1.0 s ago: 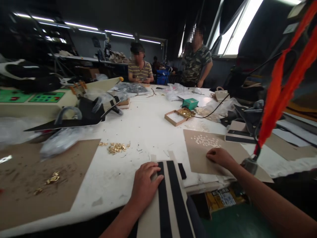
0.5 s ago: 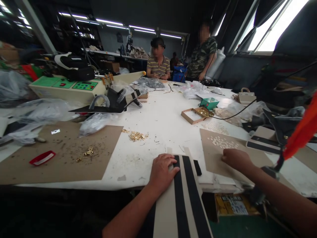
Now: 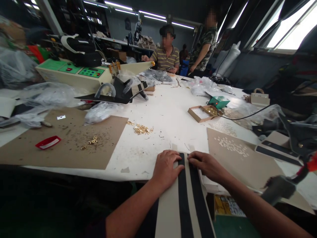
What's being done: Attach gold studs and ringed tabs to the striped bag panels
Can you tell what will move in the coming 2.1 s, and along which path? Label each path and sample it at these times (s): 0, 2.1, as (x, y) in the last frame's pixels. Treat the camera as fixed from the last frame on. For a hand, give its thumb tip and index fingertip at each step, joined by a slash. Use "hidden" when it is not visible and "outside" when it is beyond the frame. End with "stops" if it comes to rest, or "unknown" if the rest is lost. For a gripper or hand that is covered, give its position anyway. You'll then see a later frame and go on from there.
right hand: (192, 159)/(189, 162) (264, 183)/(268, 190)

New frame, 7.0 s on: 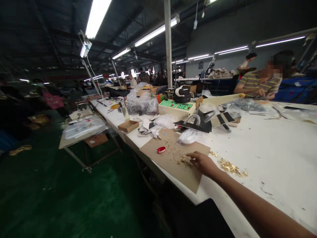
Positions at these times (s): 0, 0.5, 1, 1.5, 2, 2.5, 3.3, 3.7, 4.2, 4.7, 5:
beige and black striped bag panel: hidden hidden (246, 237) (268, 233) outside outside outside outside outside outside hidden
right hand: (192, 161)/(186, 157) (187, 161)/(188, 164) unknown

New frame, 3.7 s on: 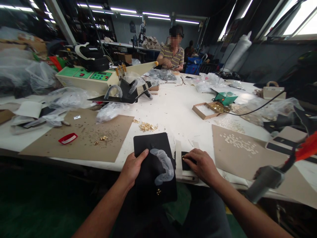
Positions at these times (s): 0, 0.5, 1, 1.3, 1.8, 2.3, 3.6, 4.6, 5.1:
beige and black striped bag panel: (155, 169) (154, 174) (187, 205) (209, 228) (200, 199) (193, 190) (190, 191) hidden hidden
left hand: (150, 149)/(150, 149) (148, 158)/(148, 154) outside/(183, 206) (188, 206)/(173, 176) (188, 175)/(189, 176) (188, 169)/(189, 168) (181, 157)/(176, 145) unknown
right hand: (186, 159)/(183, 159) (195, 163)/(191, 157) outside/(180, 198) (216, 207)/(198, 194) (199, 168)/(196, 172) (194, 165)/(192, 166) (189, 155)/(188, 156) (294, 156)/(282, 156) (262, 144)/(265, 146)

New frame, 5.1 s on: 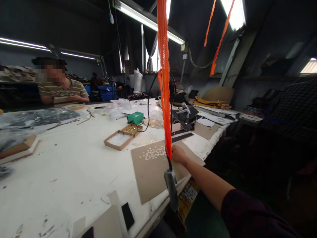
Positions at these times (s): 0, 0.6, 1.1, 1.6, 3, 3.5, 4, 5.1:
grey electric screwdriver with orange strap: (172, 188) (172, 188) (172, 188) (172, 188) hidden hidden (167, 200) (71, 236)
right hand: (167, 151)/(170, 151) (182, 167)/(181, 169) (186, 183)/(185, 184) (183, 191)/(182, 185) unknown

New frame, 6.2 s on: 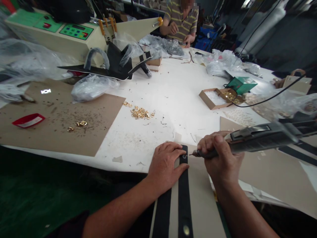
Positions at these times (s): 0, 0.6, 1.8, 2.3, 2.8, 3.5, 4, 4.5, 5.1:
grey electric screwdriver with orange strap: (248, 140) (238, 139) (242, 145) stops
left hand: (187, 166)/(187, 154) (188, 166)/(187, 155) (188, 166)/(184, 163) (188, 167)/(185, 162) (188, 167)/(185, 163) (188, 167)/(184, 160) (188, 168)/(184, 159) (188, 167)/(187, 162) (188, 166)/(188, 162)
right hand: (213, 136)/(215, 144) (206, 136)/(209, 142) (207, 143)/(209, 148) (207, 143)/(208, 148) (205, 143)/(208, 149) (206, 144)/(208, 148) (206, 139)/(209, 145) stops

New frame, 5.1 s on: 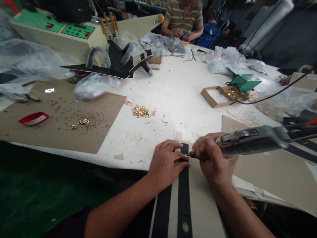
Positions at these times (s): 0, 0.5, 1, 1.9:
grey electric screwdriver with orange strap: (244, 142) (244, 145) (246, 146) (227, 141)
right hand: (205, 139)/(208, 144) (205, 141)/(208, 146) (209, 140)/(211, 147) (191, 143)/(197, 149)

